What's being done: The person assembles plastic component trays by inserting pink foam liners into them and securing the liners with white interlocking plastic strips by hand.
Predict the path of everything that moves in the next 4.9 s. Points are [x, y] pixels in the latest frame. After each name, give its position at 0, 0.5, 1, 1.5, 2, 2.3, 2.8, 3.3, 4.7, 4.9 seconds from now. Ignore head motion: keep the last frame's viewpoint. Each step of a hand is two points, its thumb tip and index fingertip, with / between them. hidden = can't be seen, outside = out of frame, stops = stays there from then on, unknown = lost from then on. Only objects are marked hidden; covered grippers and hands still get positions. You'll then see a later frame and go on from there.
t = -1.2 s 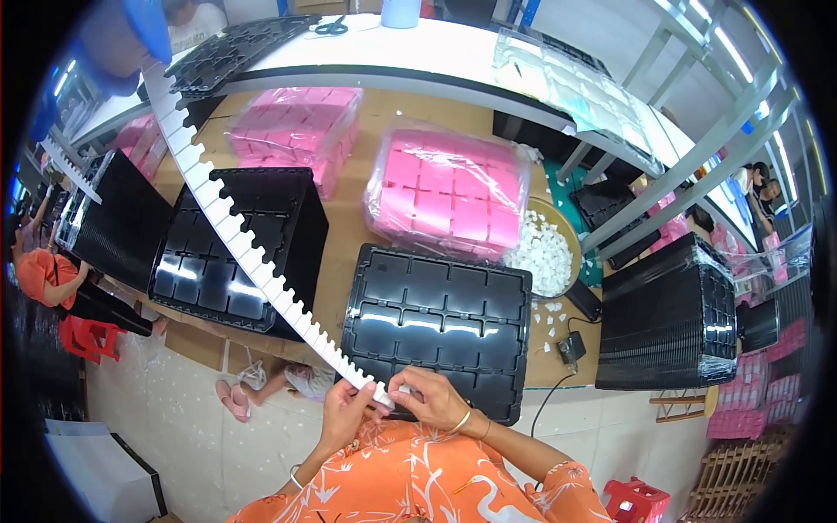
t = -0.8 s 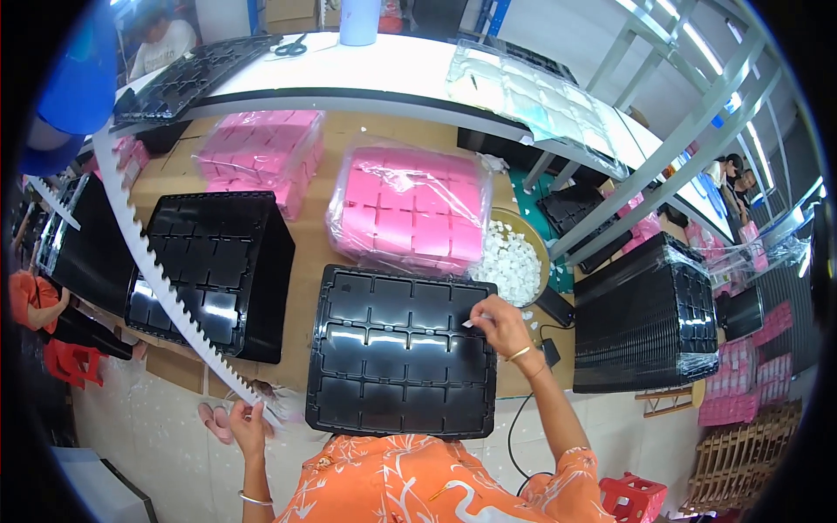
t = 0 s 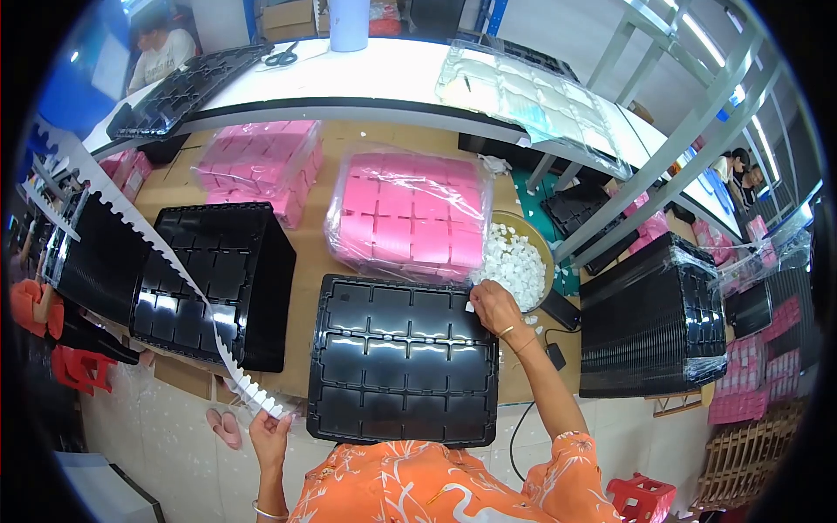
long white notched strip: [180, 271] [113, 354] [169, 232] stops
pink foam liner sheet: hidden hidden [410, 214] [411, 208] [410, 208] [410, 203] [411, 316] [406, 361] stops
left hand: [287, 418]/[282, 414] [273, 398]/[262, 395] [354, 264]/[354, 249] [420, 264]/[404, 219] [430, 228]/[403, 179] [361, 232]/[365, 203] [330, 343]/[348, 329] [326, 416]/[343, 402] [357, 323]/[338, 290] [350, 364]/[334, 329]
right hand: [474, 300]/[475, 299] [513, 278]/[512, 259] [466, 260]/[466, 247] [477, 214]/[474, 219] [471, 191]/[459, 196] [478, 213]/[468, 218] [475, 365]/[472, 354] [471, 431]/[465, 420] [446, 333]/[469, 306] [454, 381]/[465, 349]

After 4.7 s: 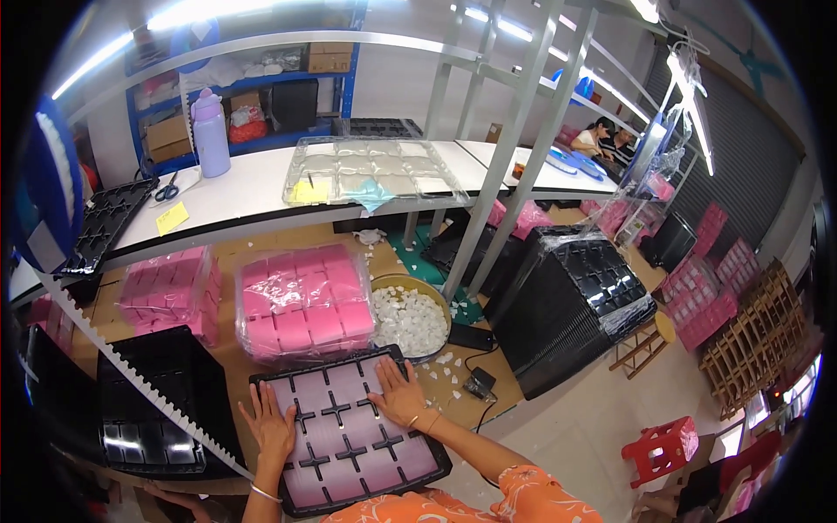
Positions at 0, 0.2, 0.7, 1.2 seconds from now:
left hand: [292, 412]/[266, 389] [300, 449]/[275, 424] outside/[307, 508] [319, 511]/[314, 489]
right hand: [371, 396]/[381, 367] [395, 433]/[392, 403] [429, 498]/[417, 478] [447, 479]/[429, 475]

